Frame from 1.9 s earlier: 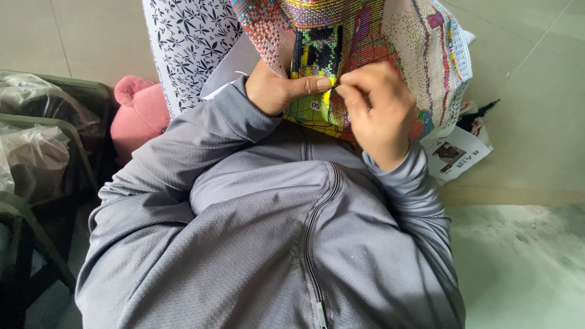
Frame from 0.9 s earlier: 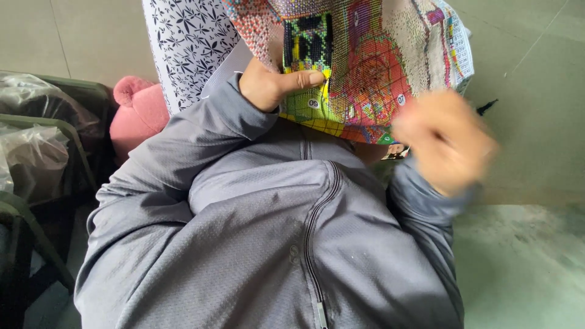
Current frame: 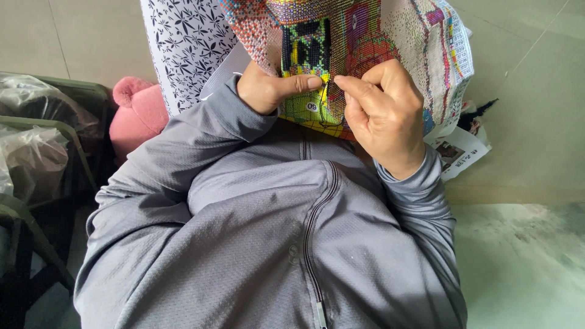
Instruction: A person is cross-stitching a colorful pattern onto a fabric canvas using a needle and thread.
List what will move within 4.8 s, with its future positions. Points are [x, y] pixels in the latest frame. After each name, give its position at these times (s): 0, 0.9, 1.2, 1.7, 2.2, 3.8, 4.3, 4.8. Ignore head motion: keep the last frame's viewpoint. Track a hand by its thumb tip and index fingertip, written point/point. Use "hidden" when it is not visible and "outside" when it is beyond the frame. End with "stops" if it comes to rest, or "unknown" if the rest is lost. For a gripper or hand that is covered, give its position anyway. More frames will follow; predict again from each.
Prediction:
needle with dark thread: [333, 80] [329, 87] [333, 95] [331, 94] [334, 92] [521, 42] hidden hidden
left hand: [324, 77]/[324, 35] [317, 63]/[320, 34] [329, 63]/[344, 38] [331, 68]/[340, 30] [334, 67]/[343, 29] [334, 77]/[342, 33] [339, 74]/[347, 33] [335, 73]/[341, 39]
right hand: [353, 85]/[339, 77] [334, 88]/[337, 83] [336, 92]/[344, 88] [332, 96]/[338, 92] [337, 94]/[342, 93] [540, 37]/[527, 40] unknown

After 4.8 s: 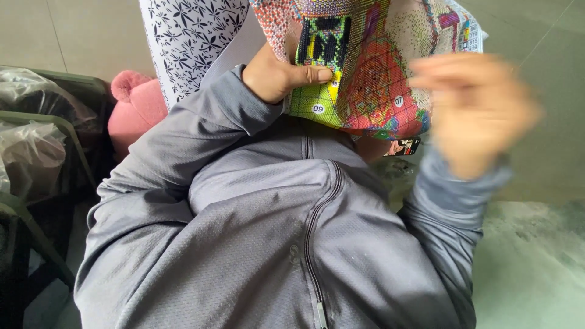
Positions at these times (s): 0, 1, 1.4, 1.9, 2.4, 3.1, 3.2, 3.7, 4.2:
left hand: [334, 74]/[340, 39] [333, 78]/[341, 32] [335, 74]/[343, 34] [337, 74]/[341, 25] [337, 75]/[342, 26] [336, 76]/[339, 28] [336, 76]/[343, 30] [334, 73]/[341, 38] [340, 72]/[341, 26]
right hand: [445, 64]/[437, 67] [364, 80]/[349, 75] [358, 73]/[355, 72] [357, 70]/[351, 72] [355, 71]/[351, 73] [352, 73]/[353, 73] [351, 73]/[354, 74] [364, 115]/[366, 116] [584, 158]/[500, 116]

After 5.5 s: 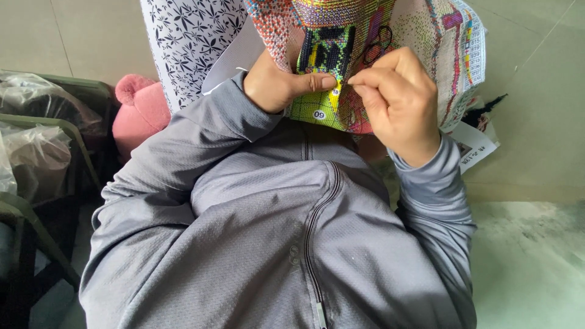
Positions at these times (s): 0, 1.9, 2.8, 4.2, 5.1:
left hand: [337, 79]/[337, 30] [335, 74]/[339, 35] [338, 80]/[348, 48] [338, 78]/[344, 34] [337, 80]/[342, 38]
right hand: [361, 79]/[354, 78] [469, 96]/[465, 98] [367, 85]/[350, 80] [366, 84]/[354, 81] [358, 76]/[352, 78]

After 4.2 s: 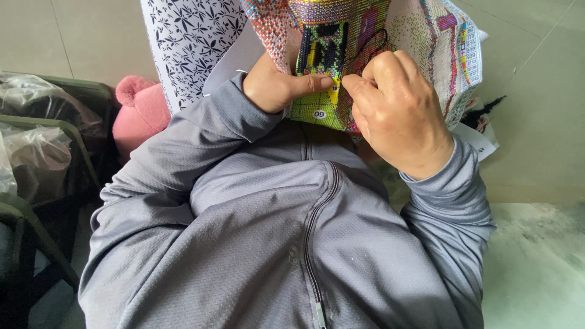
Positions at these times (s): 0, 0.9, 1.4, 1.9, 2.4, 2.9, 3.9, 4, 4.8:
left hand: [337, 79]/[342, 36] [335, 81]/[340, 40] [335, 79]/[339, 31] [336, 79]/[343, 33] [337, 80]/[340, 32] [331, 78]/[330, 40] [336, 87]/[343, 44] [335, 86]/[342, 52] [334, 82]/[341, 49]
right hand: [364, 86]/[352, 83] [356, 78]/[350, 79] [357, 75]/[349, 78] [352, 75]/[349, 77] [331, 85]/[337, 88] [579, 151]/[557, 140] [360, 90]/[348, 85] [355, 83]/[347, 83] [350, 78]/[346, 79]

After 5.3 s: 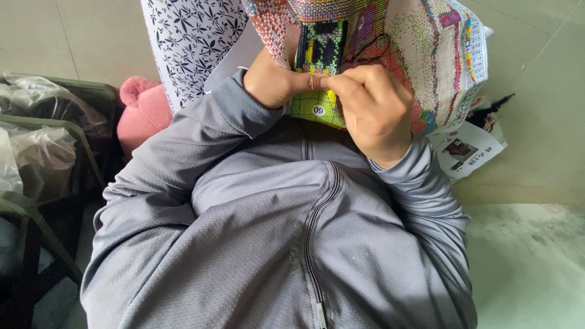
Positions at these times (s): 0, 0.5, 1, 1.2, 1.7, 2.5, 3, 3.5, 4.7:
colorful cross-stitch canvas: [362, 55] [363, 55] [360, 56] [361, 56] [362, 56] [361, 55] [358, 55] [355, 64] [353, 66]
needle with dark thread: [324, 83] [332, 82] [339, 81] [337, 83] [337, 84] [336, 85] [428, 70] [540, 52] [314, 128]
left hand: [336, 81]/[340, 32] [333, 77]/[332, 33] [335, 81]/[340, 47] [335, 82]/[340, 46] [336, 85]/[341, 43] [333, 84]/[336, 37] [330, 81]/[332, 44] [320, 106]/[325, 44] [301, 68]/[306, 46]
right hand: [340, 78]/[328, 77] [581, 146]/[530, 112] [355, 83]/[348, 78] [356, 87]/[347, 79] [359, 91]/[346, 82] [340, 80]/[350, 78] [404, 111]/[398, 102] outside/[552, 109] [316, 125]/[314, 128]

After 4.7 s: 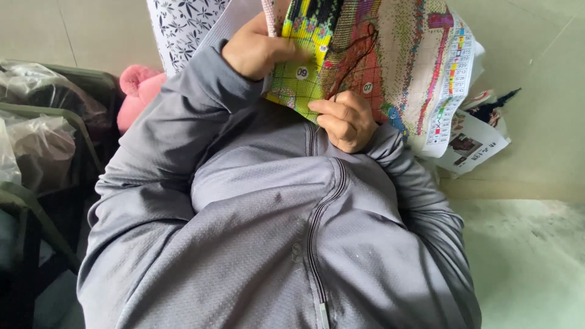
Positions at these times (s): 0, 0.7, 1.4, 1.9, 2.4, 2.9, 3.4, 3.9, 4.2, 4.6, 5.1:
needle with dark thread: [322, 121] [344, 78] [336, 68] [336, 71] [338, 69] [338, 70] [337, 72] [343, 86] [338, 85] [331, 83] [340, 70]
left hand: [309, 57]/[315, 33] [326, 64]/[324, 34] [326, 69]/[324, 27] [328, 73]/[325, 33] [328, 69]/[327, 36] [327, 67]/[327, 38] [328, 71]/[327, 37] [329, 68]/[328, 25] [332, 68]/[331, 17] stops
right hand: [323, 117]/[322, 120] [355, 74]/[350, 72] [356, 75]/[345, 66] [361, 75]/[345, 69] [356, 65]/[346, 64] [353, 63]/[344, 67] [346, 67]/[345, 69] [358, 93]/[355, 100] unknown

